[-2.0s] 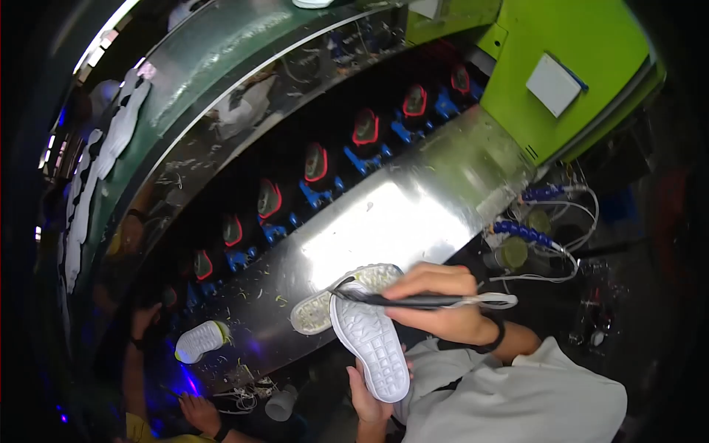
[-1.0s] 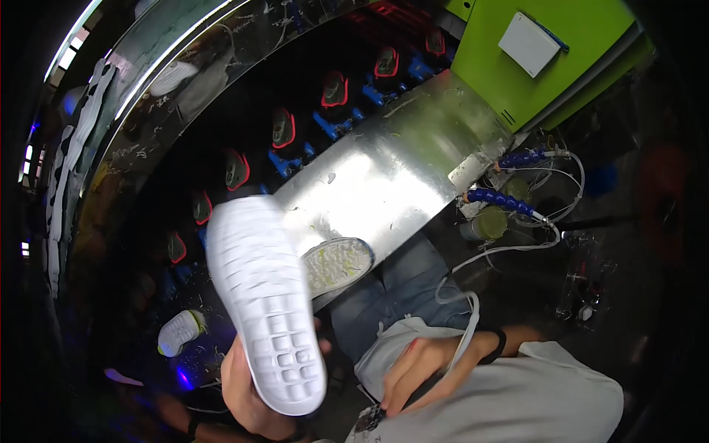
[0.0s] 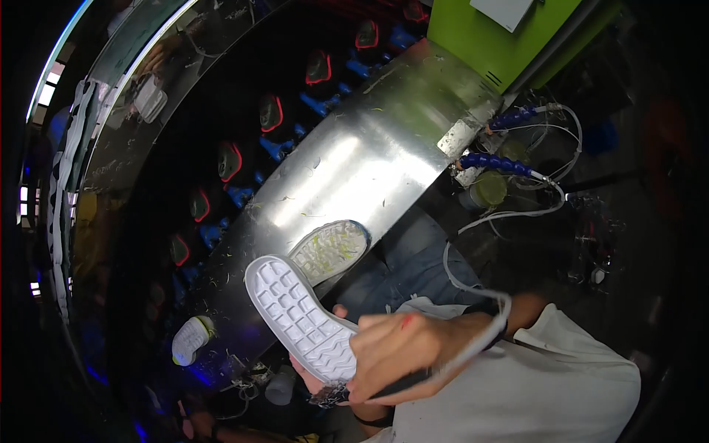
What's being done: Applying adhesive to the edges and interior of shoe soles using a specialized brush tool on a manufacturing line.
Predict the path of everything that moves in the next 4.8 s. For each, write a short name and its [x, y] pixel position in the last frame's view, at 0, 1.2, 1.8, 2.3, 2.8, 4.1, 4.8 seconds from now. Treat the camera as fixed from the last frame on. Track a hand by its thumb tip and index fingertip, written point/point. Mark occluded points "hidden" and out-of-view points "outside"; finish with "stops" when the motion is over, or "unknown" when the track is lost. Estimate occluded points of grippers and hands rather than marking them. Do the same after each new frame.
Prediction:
black adhesive brush with feed tube: [379, 390] [406, 389] [385, 281] [414, 254] [350, 372] [306, 347] [366, 409]
white shoe sole with black toe: [305, 321] [190, 168] outside outside hidden hidden hidden
white shoe sole with black toe: hidden hidden [74, 113] [317, 289] [305, 344] [328, 369] [313, 326]
left hand: [285, 356]/[294, 306] [102, 211]/[165, 100] [96, 121]/[73, 135] [341, 311]/[333, 283] [309, 379]/[321, 348] [309, 385]/[313, 342] [279, 358]/[301, 310]
right hand: [371, 389]/[351, 381] [400, 399]/[368, 390] [393, 298]/[378, 278] [407, 276]/[402, 253] [339, 372]/[321, 363] [313, 357]/[293, 340] [363, 405]/[344, 398]

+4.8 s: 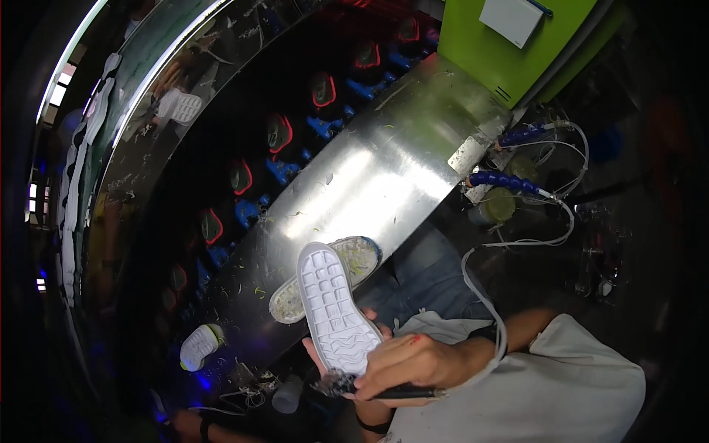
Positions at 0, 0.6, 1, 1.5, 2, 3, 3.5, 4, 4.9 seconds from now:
black adhesive brush with feed tube: [382, 391] [407, 400] [375, 393] [380, 342] [381, 370] [325, 392] [319, 287] [340, 252] [390, 240]
white shoe sole with black toe: [333, 313] [362, 308] [330, 304] [310, 315] [327, 310] [284, 313] [337, 366] [255, 353] outside
white shoe sole with black toe: [70, 114] [70, 114] [70, 114] [70, 114] [70, 114] [70, 114] [70, 114] [70, 114] [102, 142]
left hand: [295, 345]/[322, 298] [282, 346]/[333, 298] [253, 345]/[317, 287] [264, 353]/[298, 292] [265, 370]/[312, 287] [261, 341]/[276, 300] [307, 368]/[313, 359] [214, 378]/[257, 350] [97, 185]/[94, 210]
right hand: [378, 387]/[362, 379] [400, 400]/[379, 393] [374, 411]/[351, 400] [376, 353]/[360, 348] [383, 387]/[359, 371] [357, 400]/[311, 403] [325, 382]/[287, 289] [337, 295]/[323, 267] [419, 226]/[380, 228]

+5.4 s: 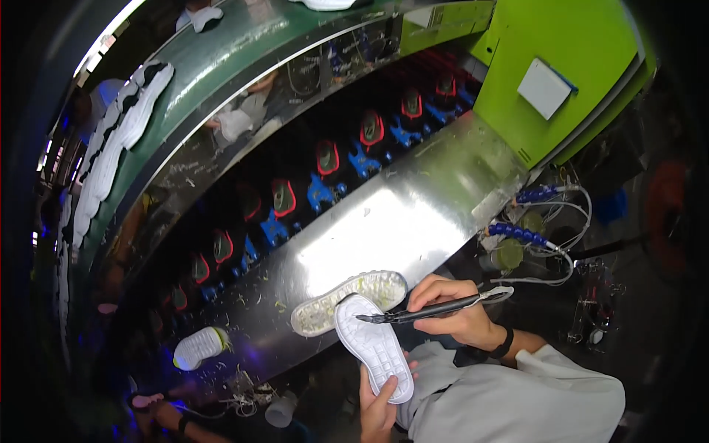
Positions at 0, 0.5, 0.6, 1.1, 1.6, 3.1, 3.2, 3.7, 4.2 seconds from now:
black adhesive brush with feed tube: [423, 311] [376, 391] [396, 402] [420, 436] [362, 347] outside outside outside [419, 342]
white shoe sole with black toe: [373, 347] [330, 349] [333, 342] [348, 348] [342, 372] [369, 348] [353, 345] [333, 347] [342, 351]
left hand: [395, 376]/[380, 350] [326, 390]/[341, 358] [319, 379]/[337, 340] [309, 373]/[343, 358] [315, 390]/[324, 356] [284, 388]/[337, 326] [287, 386]/[331, 322] [287, 374]/[323, 328] [282, 374]/[326, 331]
right hand: [417, 326]/[411, 308] [378, 396]/[364, 384] [391, 405]/[377, 393] [420, 442]/[401, 442] [357, 365]/[346, 352] outside outside outside/[348, 436] [397, 375]/[388, 355]

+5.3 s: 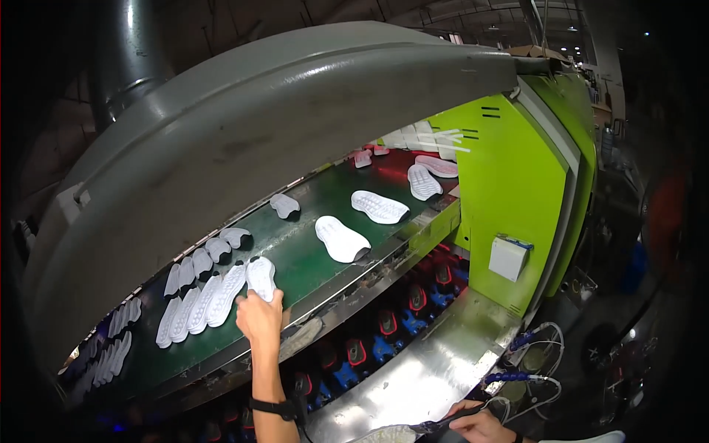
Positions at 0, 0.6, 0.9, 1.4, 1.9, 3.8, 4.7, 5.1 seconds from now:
black adhesive brush with feed tube: [449, 420] [418, 440] outside outside outside outside [441, 424] [430, 432]
white shoe sole with black toe: [260, 281] outside outside [385, 439] outside [361, 417] [330, 247] [330, 247]
white shoe sole with black toe: [226, 295] [226, 295] [226, 295] [226, 295] [226, 295] [226, 295] [244, 300] outside
left hand: [279, 298]/[249, 291] outside outside outside/[398, 440] outside [315, 429]/[352, 401] [252, 326]/[225, 318] outside
right hand: [454, 426]/[452, 422] outside/[405, 432] outside outside outside outside/[386, 441] [441, 433]/[439, 423] [424, 442]/[422, 431]

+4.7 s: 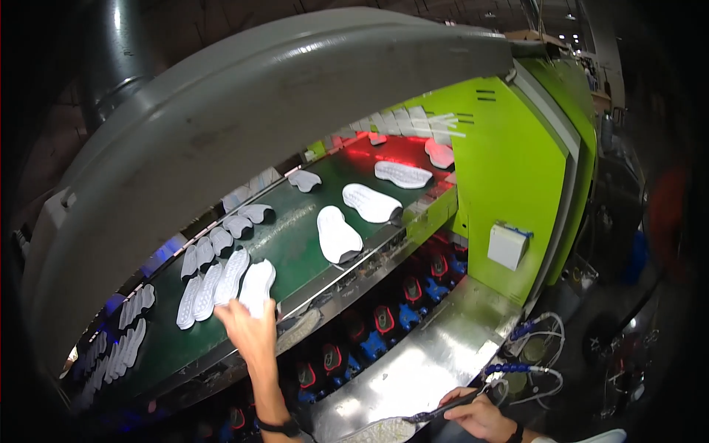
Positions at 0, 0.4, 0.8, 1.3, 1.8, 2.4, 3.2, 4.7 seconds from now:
black adhesive brush with feed tube: [446, 408] [436, 415] outside outside outside outside outside [389, 419]
white shoe sole with black toe: [257, 289] outside outside [389, 437] outside outside outside [345, 434]
left hand: [265, 314]/[238, 307] outside outside outside/[391, 441] outside outside outside outside/[324, 414]
right hand: [447, 416]/[445, 407] [431, 426]/[428, 414] outside outside outside outside outside [378, 437]/[372, 425]

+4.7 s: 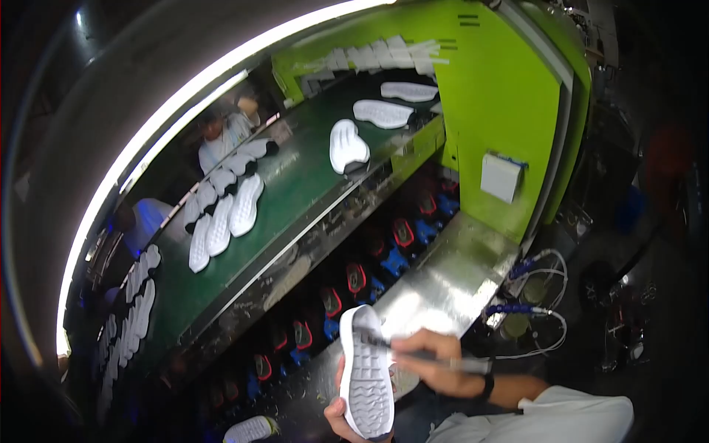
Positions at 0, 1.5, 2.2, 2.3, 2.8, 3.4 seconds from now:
black adhesive brush with feed tube: [412, 353] [387, 427] outside outside outside outside
white shoe sole with black toe: [246, 204] [367, 428] [375, 418] [315, 441] [364, 436] [379, 417]
left hand: [319, 390]/[342, 353] outside/[371, 428] [345, 431]/[367, 419] outside/[323, 442] outside [343, 429]/[356, 405]
right hand: [401, 374]/[395, 361] [382, 434]/[374, 424] outside outside outside outside

